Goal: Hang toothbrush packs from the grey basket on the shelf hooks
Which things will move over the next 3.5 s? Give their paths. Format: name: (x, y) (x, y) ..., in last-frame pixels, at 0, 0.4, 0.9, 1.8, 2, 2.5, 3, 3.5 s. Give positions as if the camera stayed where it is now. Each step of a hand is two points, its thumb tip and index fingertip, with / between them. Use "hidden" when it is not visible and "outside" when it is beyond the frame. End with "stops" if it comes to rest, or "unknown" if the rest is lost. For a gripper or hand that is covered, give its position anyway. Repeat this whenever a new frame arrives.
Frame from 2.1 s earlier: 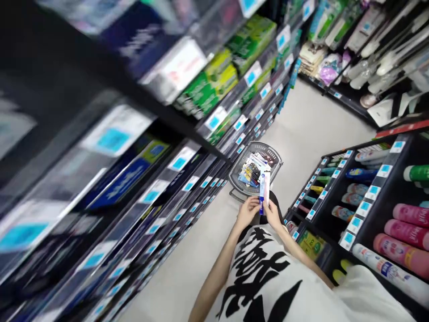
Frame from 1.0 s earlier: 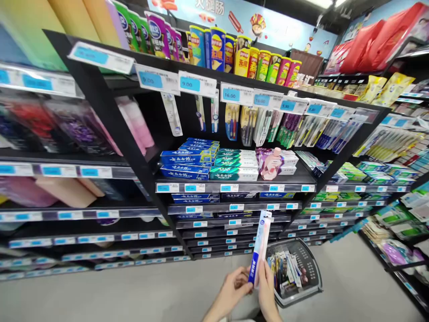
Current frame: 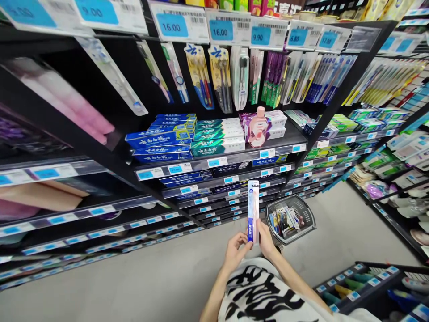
right hand: (258, 219)/(246, 223) (260, 218)/(248, 221) (250, 229)/(251, 228) (252, 231)/(255, 230) stops

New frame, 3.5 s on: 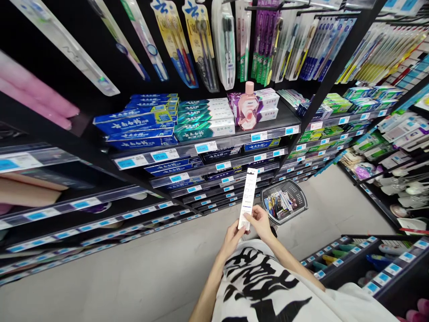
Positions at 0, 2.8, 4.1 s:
blue and white single toothbrush pack: (248, 199) (342, 170) (392, 53)
left hand: (246, 226)/(248, 225) (330, 157)/(332, 156) (328, 95)/(331, 100)
right hand: (245, 215)/(248, 213) (347, 170)/(336, 171) (393, 62)/(392, 53)

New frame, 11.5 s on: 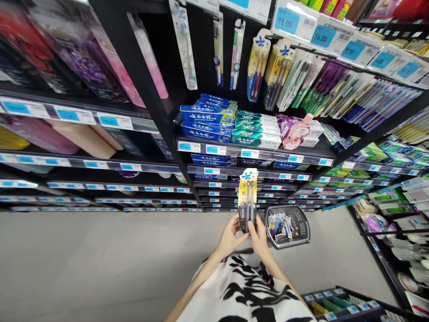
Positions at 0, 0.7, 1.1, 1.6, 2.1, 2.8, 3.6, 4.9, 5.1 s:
yellow and black twin toothbrush pack: (247, 200) (247, 200) (246, 199) (247, 200) (248, 200) (248, 199) (240, 209) (241, 210) (241, 212)
left hand: (250, 232)/(246, 218) (248, 232)/(244, 217) (247, 230)/(244, 217) (247, 231)/(243, 217) (249, 232)/(245, 218) (248, 230)/(243, 215) (237, 220)/(237, 210) stops

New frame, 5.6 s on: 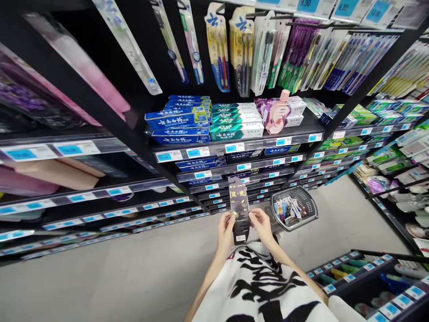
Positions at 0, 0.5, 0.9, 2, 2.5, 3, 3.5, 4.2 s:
yellow and black twin toothbrush pack: (239, 210) (240, 218) (240, 218) (240, 219) (243, 219) stops
left hand: (235, 215)/(234, 215) (234, 219)/(233, 222) (232, 220)/(233, 223) (231, 222)/(232, 224) (235, 224)/(236, 222) (236, 226)/(237, 221) stops
right hand: (250, 214)/(251, 215) (248, 213)/(248, 225) (248, 213)/(248, 226) (249, 212)/(249, 226) (252, 211)/(252, 224) stops

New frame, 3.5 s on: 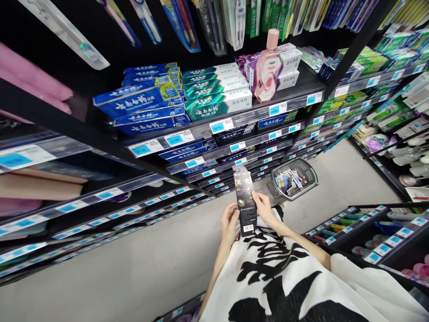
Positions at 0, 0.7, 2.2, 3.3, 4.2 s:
yellow and black twin toothbrush pack: (245, 200) (246, 202) (252, 190) (249, 187) (252, 183)
left hand: (239, 209)/(239, 204) (240, 210)/(240, 205) (253, 219)/(243, 202) (251, 215)/(241, 201) (263, 221)/(246, 192)
right hand: (253, 192)/(255, 204) (255, 193)/(257, 205) (255, 214)/(257, 198) (254, 208)/(257, 193) (262, 201)/(256, 186)

